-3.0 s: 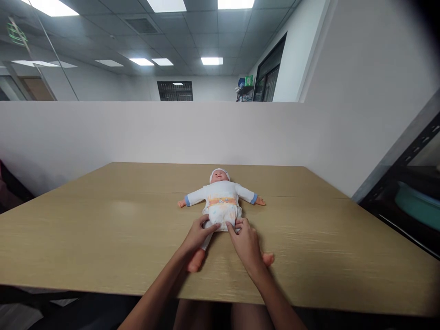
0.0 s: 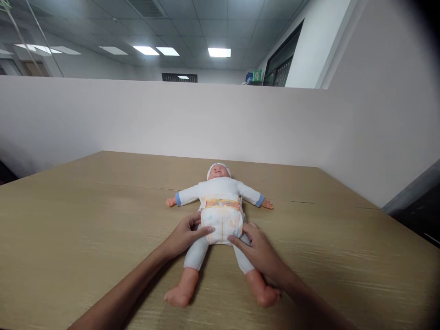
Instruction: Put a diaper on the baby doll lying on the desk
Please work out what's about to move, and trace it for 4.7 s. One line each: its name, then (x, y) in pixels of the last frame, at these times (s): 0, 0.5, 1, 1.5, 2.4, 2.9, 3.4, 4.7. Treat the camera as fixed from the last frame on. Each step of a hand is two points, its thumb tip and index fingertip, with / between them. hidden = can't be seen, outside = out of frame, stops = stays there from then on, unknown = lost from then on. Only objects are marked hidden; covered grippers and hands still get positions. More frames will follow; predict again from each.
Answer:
left hand: (215, 228)/(219, 217) (218, 247)/(220, 233) (213, 249)/(217, 230) (208, 245)/(216, 233) (210, 240)/(214, 233) (213, 236)/(214, 232) (218, 235)/(218, 230) (220, 238)/(218, 233)
right hand: (229, 237)/(230, 236) (225, 243)/(225, 233) (225, 248)/(224, 235) (228, 245)/(225, 231) (230, 238)/(227, 231) (225, 242)/(225, 234) (225, 243)/(223, 232) (223, 248)/(223, 234)

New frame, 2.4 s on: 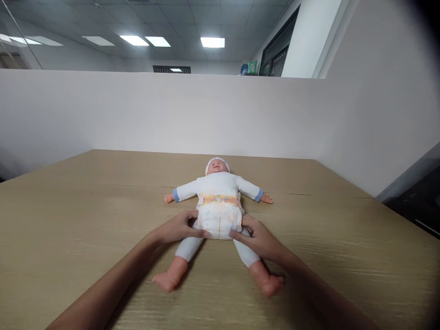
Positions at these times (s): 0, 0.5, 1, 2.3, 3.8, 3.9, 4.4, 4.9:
left hand: (209, 236)/(213, 229) (212, 232)/(213, 228) (217, 231)/(217, 226) (219, 234)/(217, 229) (208, 241)/(215, 227) (206, 242)/(213, 229) (208, 241)/(215, 228) (209, 238)/(217, 223)
right hand: (230, 233)/(226, 226) (225, 238)/(224, 229) (224, 239)/(222, 228) (222, 244)/(222, 230) (223, 240)/(222, 229) (224, 245)/(222, 232) (227, 241)/(223, 226) (229, 239)/(225, 226)

